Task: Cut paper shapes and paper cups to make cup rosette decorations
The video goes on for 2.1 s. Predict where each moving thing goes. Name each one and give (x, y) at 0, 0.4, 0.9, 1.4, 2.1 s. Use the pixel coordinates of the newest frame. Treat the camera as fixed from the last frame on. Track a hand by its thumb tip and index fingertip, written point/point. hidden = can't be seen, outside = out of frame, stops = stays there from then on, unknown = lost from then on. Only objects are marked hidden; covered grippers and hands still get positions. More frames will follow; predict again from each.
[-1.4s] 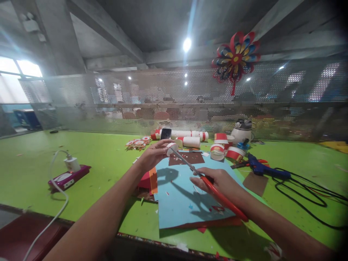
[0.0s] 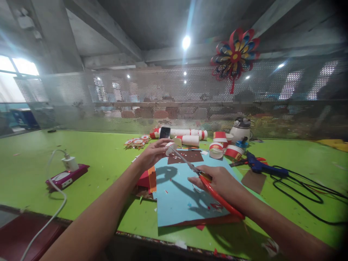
right hand: (191, 178)/(198, 182) (191, 179)/(196, 180) (190, 178)/(200, 185) (191, 179)/(198, 186) (202, 180)/(209, 192)

